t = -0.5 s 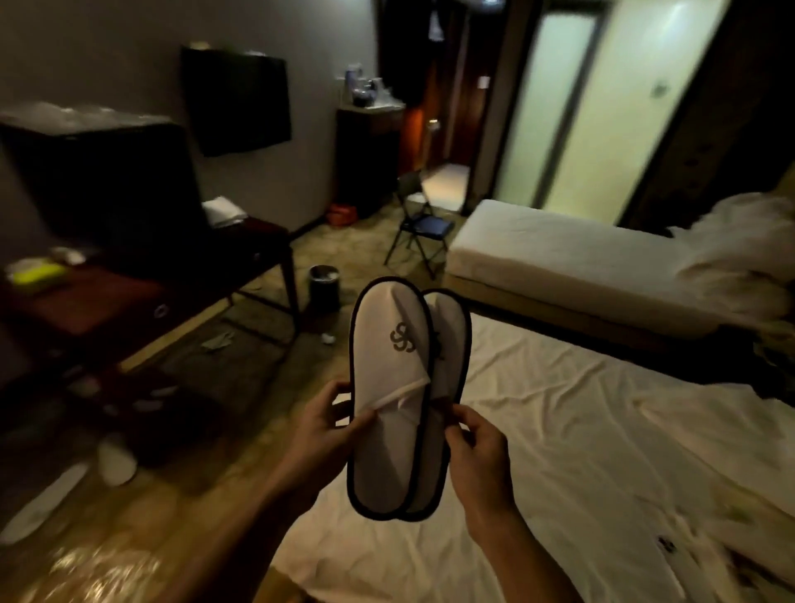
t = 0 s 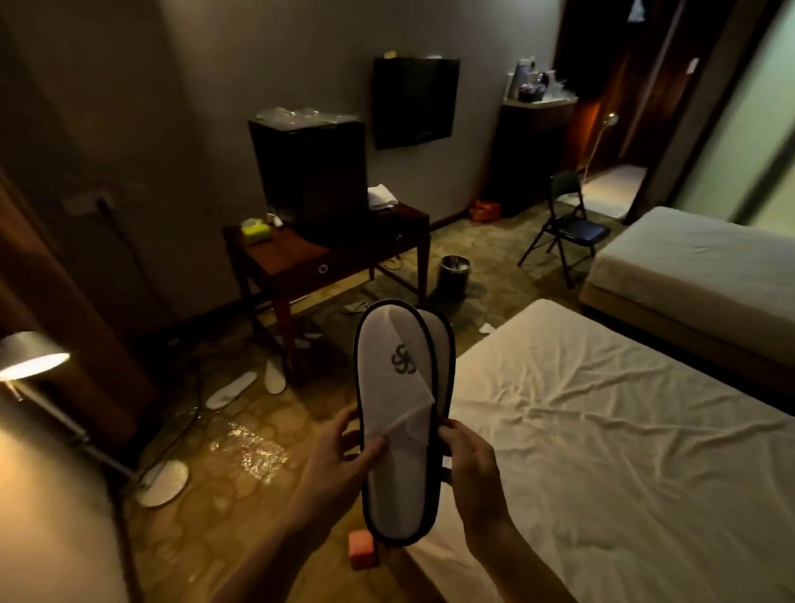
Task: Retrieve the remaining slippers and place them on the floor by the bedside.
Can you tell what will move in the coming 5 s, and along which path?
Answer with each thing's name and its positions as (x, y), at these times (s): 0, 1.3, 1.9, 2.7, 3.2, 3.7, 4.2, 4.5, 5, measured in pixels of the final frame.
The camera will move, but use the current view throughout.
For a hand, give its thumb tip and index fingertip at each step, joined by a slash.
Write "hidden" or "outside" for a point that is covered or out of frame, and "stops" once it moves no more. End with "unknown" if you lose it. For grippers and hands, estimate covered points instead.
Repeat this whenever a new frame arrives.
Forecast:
white slipper with black trim: (396, 423) (336, 527) outside outside outside outside outside outside outside
white slipper with black trim: (442, 392) (263, 589) outside outside outside outside outside outside outside
left hand: (388, 437)/(376, 404) outside outside outside outside outside outside outside outside
right hand: (437, 428)/(420, 427) (345, 538)/(349, 511) outside/(323, 590) outside outside outside outside outside outside

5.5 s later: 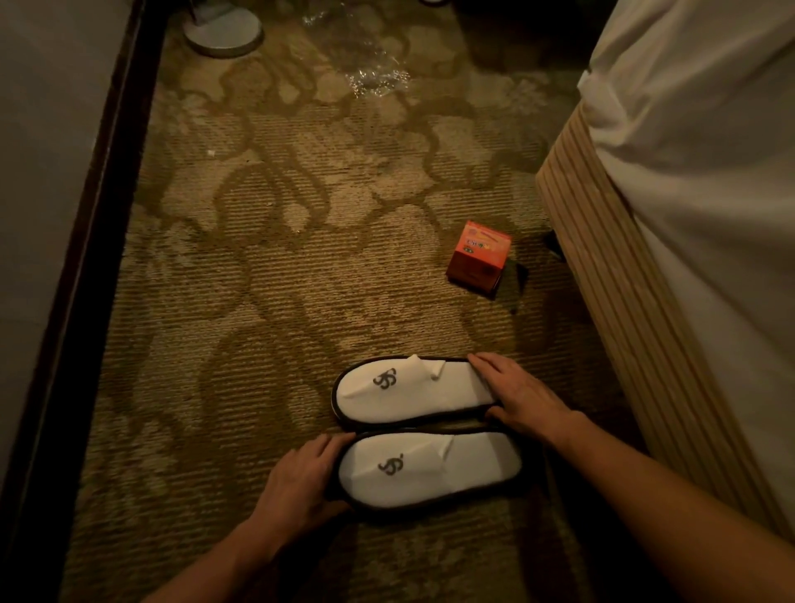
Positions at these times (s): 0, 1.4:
right hand: (485, 410)/(471, 349) (510, 394)/(501, 354)

